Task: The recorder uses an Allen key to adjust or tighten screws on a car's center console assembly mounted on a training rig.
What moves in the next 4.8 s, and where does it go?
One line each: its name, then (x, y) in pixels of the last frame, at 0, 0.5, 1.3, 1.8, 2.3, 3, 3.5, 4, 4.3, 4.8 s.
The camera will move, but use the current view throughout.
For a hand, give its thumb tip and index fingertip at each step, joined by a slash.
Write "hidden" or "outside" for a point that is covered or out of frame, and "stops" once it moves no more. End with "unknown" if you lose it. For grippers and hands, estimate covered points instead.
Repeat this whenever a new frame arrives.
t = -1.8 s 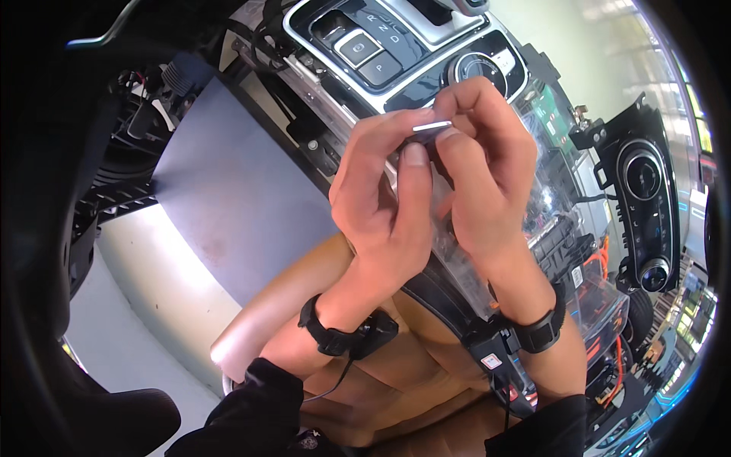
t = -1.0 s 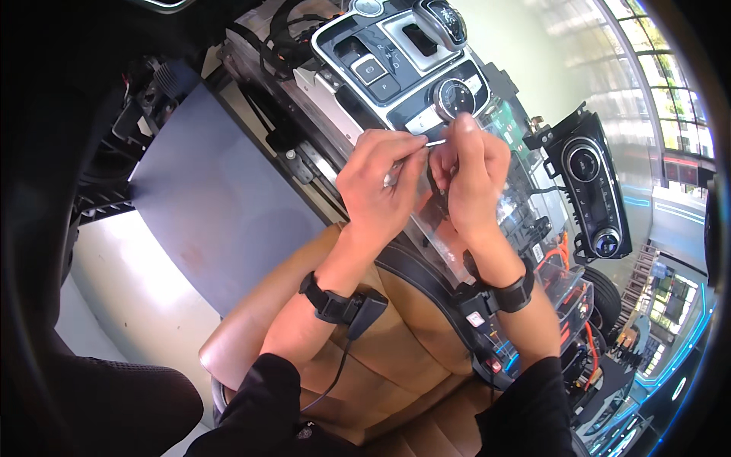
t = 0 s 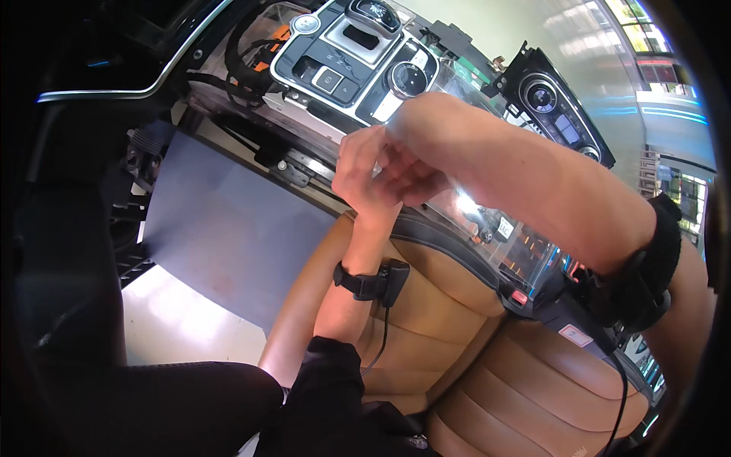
silver L-shaped Allen key: hidden hidden hidden (359, 145) (364, 136) (388, 133) (382, 134) (378, 132) (385, 138) (422, 155)
left hand: (399, 154)/(385, 129) (400, 154)/(388, 131) (380, 138)/(380, 125) (355, 147)/(364, 127) (371, 133)/(368, 118) (377, 132)/(387, 120) (382, 138)/(393, 143) (388, 141)/(395, 135) (377, 143)/(401, 125) (404, 144)/(414, 125)
right hand: (376, 130)/(379, 167) (380, 138)/(388, 176) (402, 130)/(412, 116) (391, 131)/(390, 110) (380, 131)/(398, 126) (395, 142)/(396, 120) (377, 159)/(382, 119) (369, 160)/(385, 125) (407, 143)/(403, 109) (436, 128)/(426, 125)

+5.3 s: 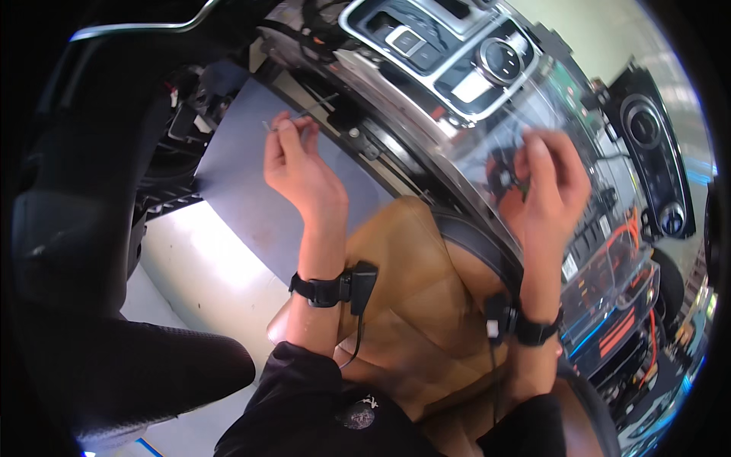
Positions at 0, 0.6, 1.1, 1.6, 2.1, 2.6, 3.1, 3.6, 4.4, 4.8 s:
silver L-shaped Allen key: (302, 113) (365, 124) (370, 128) (374, 129) (378, 139) (378, 139) (378, 132) (377, 135) (388, 125) (387, 126)
left hand: (284, 121)/(290, 110) (350, 129)/(358, 123) (354, 133)/(362, 128) (361, 134)/(370, 128) (371, 143)/(377, 135) (371, 145)/(379, 138) (370, 140)/(370, 126) (361, 135)/(374, 126) (341, 129)/(358, 114) (354, 128)/(361, 115)
right hand: (538, 142)/(527, 134) (410, 234)/(403, 238) (397, 252)/(391, 244) (390, 257)/(385, 250) (391, 263)/(384, 256) (383, 269)/(378, 260) (376, 268)/(370, 260) (371, 267)/(367, 256) (350, 139)/(353, 126) (368, 160)/(373, 152)

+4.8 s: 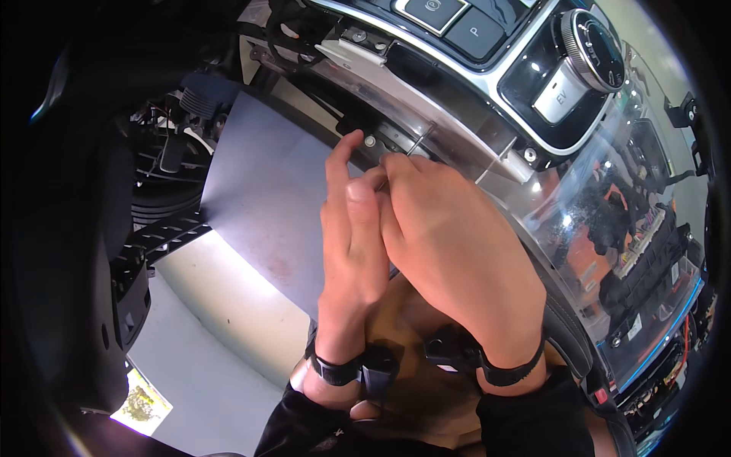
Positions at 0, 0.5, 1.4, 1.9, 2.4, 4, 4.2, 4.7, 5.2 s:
silver L-shaped Allen key: (411, 151) (410, 155) (385, 169) (389, 188) (385, 178) (383, 172) stops
left hand: (360, 167)/(370, 134) (367, 186)/(388, 216) (372, 191)/(378, 212) (386, 216)/(388, 222) (378, 197)/(382, 167) (365, 200)/(377, 192) (360, 196)/(364, 175) (377, 214)/(377, 188) (362, 190)/(355, 164)
right hand: (387, 208)/(393, 192) (372, 221)/(394, 188) (377, 209)/(403, 189) (377, 213)/(406, 195) (379, 209)/(403, 188) (380, 211)/(401, 164) (383, 211)/(405, 173) (395, 231)/(398, 206) (386, 205)/(406, 198)

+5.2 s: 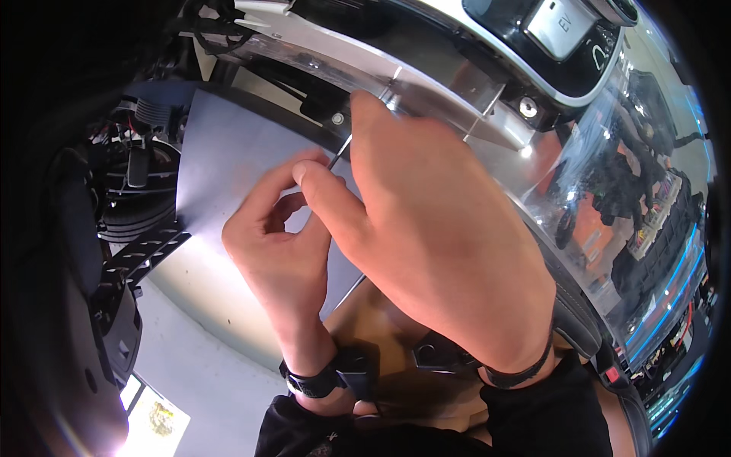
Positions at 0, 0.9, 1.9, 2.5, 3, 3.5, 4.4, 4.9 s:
silver L-shaped Allen key: (342, 150) (336, 156) (344, 151) (344, 153) (349, 144) (341, 156) (346, 148) (368, 131)
left hand: (320, 177)/(309, 148) (321, 179)/(313, 157) (327, 180)/(318, 149) (333, 179)/(317, 131) (330, 178)/(330, 150) (331, 184)/(318, 145) (330, 179)/(346, 174) (344, 163)/(363, 176)
right hand: (345, 194)/(369, 182) (362, 217)/(362, 192) (326, 183)/(372, 156) (322, 184)/(356, 124) (327, 181)/(361, 134) (327, 182)/(361, 134) (330, 178)/(365, 137) (329, 229)/(366, 195)

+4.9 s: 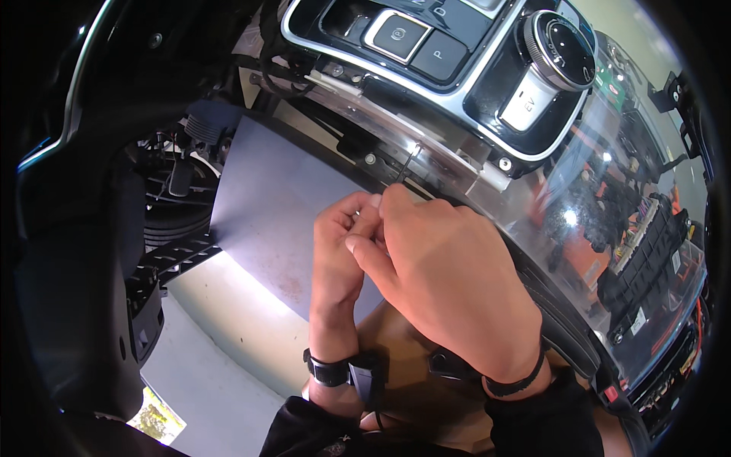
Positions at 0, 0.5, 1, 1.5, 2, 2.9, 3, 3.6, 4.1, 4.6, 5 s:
left hand: (379, 198)/(393, 210) (375, 209)/(375, 198) (375, 209)/(369, 200) (387, 205)/(375, 186) (382, 175)/(378, 180) (395, 179)/(385, 180) (396, 179)/(386, 181) (394, 169)/(388, 175) (392, 172)/(383, 165) (396, 170)/(385, 170) (394, 168)/(389, 172)
right hand: (367, 247)/(397, 223) (368, 230)/(397, 212) (387, 267)/(394, 236) (370, 248)/(397, 217) (371, 267)/(395, 212) (374, 268)/(389, 213) (374, 267)/(391, 212) (379, 258)/(396, 211) (377, 261)/(394, 219) (374, 259)/(392, 220) (377, 266)/(394, 220)

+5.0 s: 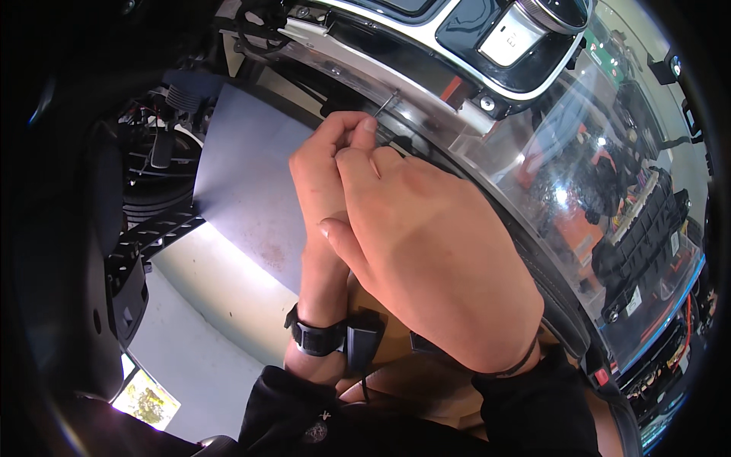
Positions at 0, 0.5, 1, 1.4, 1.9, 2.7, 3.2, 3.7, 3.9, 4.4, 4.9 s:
silver L-shaped Allen key: (376, 114) (366, 128) (374, 123) (369, 124) (375, 120) (379, 117) (375, 120) (369, 130) (376, 118) (377, 117) (369, 126)
right hand: (350, 224)/(369, 174) (371, 231)/(369, 189) (351, 226)/(374, 168) (349, 227)/(372, 182) (352, 230)/(373, 184) (353, 230)/(370, 174) (352, 230)/(373, 164) (352, 228)/(372, 163) (349, 229)/(369, 170) (349, 223)/(372, 181) (348, 229)/(369, 157)

